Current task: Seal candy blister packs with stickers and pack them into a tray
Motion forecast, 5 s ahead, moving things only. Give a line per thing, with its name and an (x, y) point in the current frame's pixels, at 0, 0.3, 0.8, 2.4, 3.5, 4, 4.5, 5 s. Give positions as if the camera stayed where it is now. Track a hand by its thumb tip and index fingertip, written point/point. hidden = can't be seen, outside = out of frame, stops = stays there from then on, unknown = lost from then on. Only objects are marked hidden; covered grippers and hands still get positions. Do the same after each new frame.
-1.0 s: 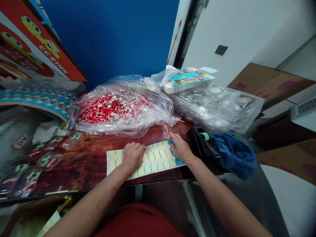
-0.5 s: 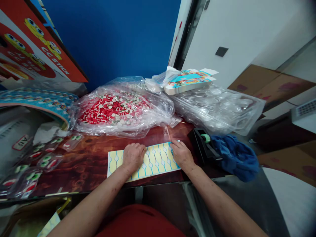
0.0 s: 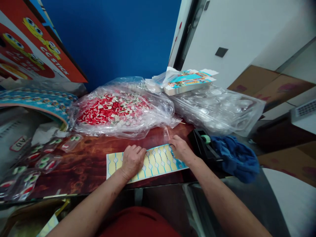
clear candy blister pack: (72, 143) (72, 143) (72, 143) (89, 149) (93, 151) (93, 151) (93, 151) (91, 148)
blue sticker strip: (174, 155) (173, 153) (172, 151) (95, 189) (67, 164) (57, 149) (67, 149) (65, 148)
left hand: (146, 151)/(144, 152) (146, 150)/(144, 151) (146, 149)/(144, 150) (96, 155)/(88, 148) (90, 162)/(92, 163) (81, 149)/(83, 150) (86, 149)/(84, 150) (91, 156)/(96, 152)

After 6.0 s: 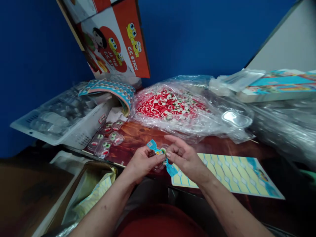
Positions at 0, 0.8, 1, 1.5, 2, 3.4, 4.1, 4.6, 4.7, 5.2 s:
yellow and blue sticker sheet: (222, 174) (222, 174) (222, 174) (222, 174) (222, 174) (208, 169) (208, 171) (213, 171) stops
clear candy blister pack: (161, 157) (165, 158) (163, 155) (179, 159) (181, 164) hidden hidden hidden hidden hidden
blue sticker strip: (162, 155) (163, 157) (162, 154) (176, 157) (179, 163) hidden hidden hidden hidden hidden
blue sticker strip: (263, 176) (263, 176) (263, 176) (263, 176) (263, 176) (263, 176) (263, 176) (263, 176) (263, 176) (253, 182)
left hand: (168, 155)/(163, 155) (169, 155)/(164, 154) (167, 153)/(162, 151) (169, 154)/(167, 152) (181, 160)/(179, 157) (203, 163)/(205, 152) (202, 158)/(198, 158) (224, 163)/(219, 160) (231, 162)/(222, 161) (229, 161)/(221, 160)
right hand: (166, 152)/(165, 136) (181, 158)/(183, 143) (180, 160)/(176, 163) (182, 159)/(173, 156) (185, 162)/(185, 174) unknown

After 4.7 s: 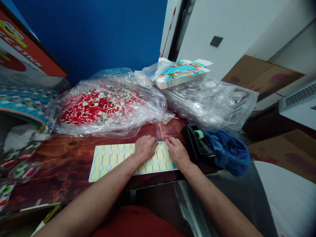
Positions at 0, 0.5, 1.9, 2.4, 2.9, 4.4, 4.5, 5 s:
clear candy blister pack: (4, 196) (4, 196) outside (30, 185) (71, 168) (87, 168) stops
blue sticker strip: (174, 163) (172, 152) hidden hidden (111, 180) (92, 165) (94, 164) (88, 165)
left hand: (158, 143)/(155, 144) (158, 143)/(154, 144) (0, 197)/outside (30, 193)/(25, 191) (59, 180)/(62, 176) (89, 162)/(90, 160) (90, 163)/(90, 160) (83, 165)/(83, 163)
right hand: (169, 145)/(163, 141) (175, 147)/(170, 142) unknown

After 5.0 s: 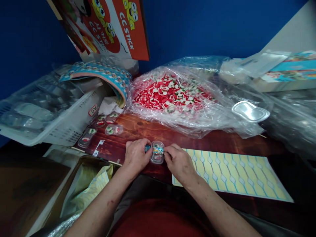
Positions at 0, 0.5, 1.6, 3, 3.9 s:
clear candy blister pack: (157, 152) (157, 152) (157, 150) (195, 186) (203, 176)
blue sticker strip: (158, 150) (158, 150) (157, 149) (185, 171) (193, 166)
left hand: (152, 148)/(150, 146) (152, 148)/(150, 143) (155, 163)/(159, 154) (194, 178)/(182, 172) (189, 167)/(178, 149)
right hand: (166, 151)/(162, 152) (166, 152)/(162, 153) (165, 146)/(163, 138) (196, 186)/(194, 190) (201, 169)/(189, 165)

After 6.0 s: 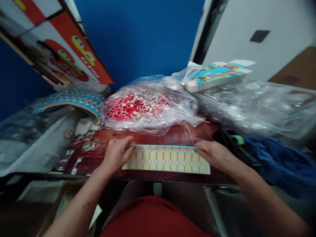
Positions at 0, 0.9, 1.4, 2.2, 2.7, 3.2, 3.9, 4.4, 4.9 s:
yellow and blue sticker sheet: (165, 159) (160, 174) (135, 128) (162, 162) (164, 158) (161, 156) (160, 155) (170, 160) (166, 166)
right hand: (194, 147)/(195, 152) (207, 187)/(196, 178) (175, 181)/(166, 164) (178, 182)/(169, 160) (182, 169)/(172, 155) (176, 169)/(165, 155) (172, 157)/(165, 153) unknown

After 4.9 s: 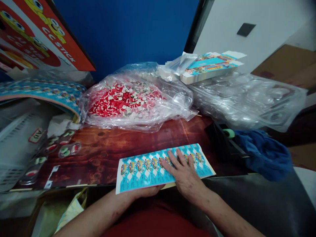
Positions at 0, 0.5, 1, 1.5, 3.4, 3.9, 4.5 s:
yellow and blue sticker sheet: (163, 168) (169, 169) (169, 165) (159, 173) (110, 181) stops
clear candy blister pack: (70, 150) (70, 150) (70, 150) (70, 150) (70, 150) (82, 153) (121, 148)
clear candy blister pack: (66, 137) (66, 137) (66, 137) (66, 137) (66, 137) (78, 138) (103, 143)
left hand: (160, 181)/(169, 171) (167, 179)/(167, 162) (159, 171)/(156, 153) (135, 170)/(129, 160) (64, 142)/(55, 135) (75, 143)/(73, 135) (104, 153)/(89, 139)
right hand: (180, 174)/(161, 161) (177, 175)/(161, 162) (180, 157)/(181, 145) (181, 150)/(182, 141) (130, 146)/(128, 143) (91, 155)/(88, 152) (122, 151)/(130, 144)

